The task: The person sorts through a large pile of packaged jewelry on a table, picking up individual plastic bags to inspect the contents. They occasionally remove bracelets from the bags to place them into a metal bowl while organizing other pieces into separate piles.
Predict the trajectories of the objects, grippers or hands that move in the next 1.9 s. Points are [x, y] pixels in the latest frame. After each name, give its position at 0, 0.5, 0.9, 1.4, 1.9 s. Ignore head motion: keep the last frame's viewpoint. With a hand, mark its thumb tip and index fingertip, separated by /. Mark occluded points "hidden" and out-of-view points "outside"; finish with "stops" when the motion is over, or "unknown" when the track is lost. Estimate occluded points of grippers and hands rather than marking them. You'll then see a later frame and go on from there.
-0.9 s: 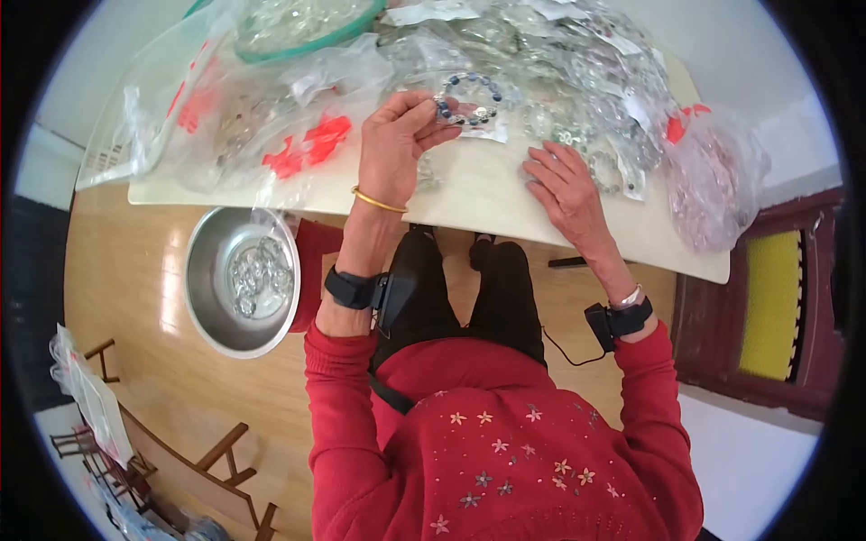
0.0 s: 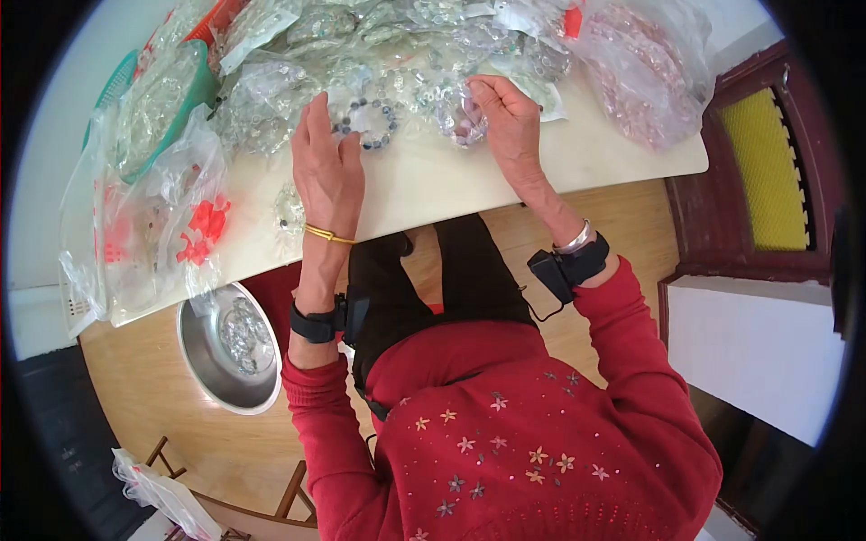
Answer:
bagged pink-purple bead bracelet: [463, 116] [451, 126] [431, 133] [413, 137] [363, 161]
left hand: [346, 133]/[328, 99] [438, 136]/[446, 123] [413, 136]/[420, 112] [387, 128]/[394, 113] [342, 203]/[349, 198]
right hand: [474, 87]/[467, 82] [470, 99]/[464, 98] [484, 82]/[473, 66] [460, 108]/[453, 86] [402, 133]/[396, 116]

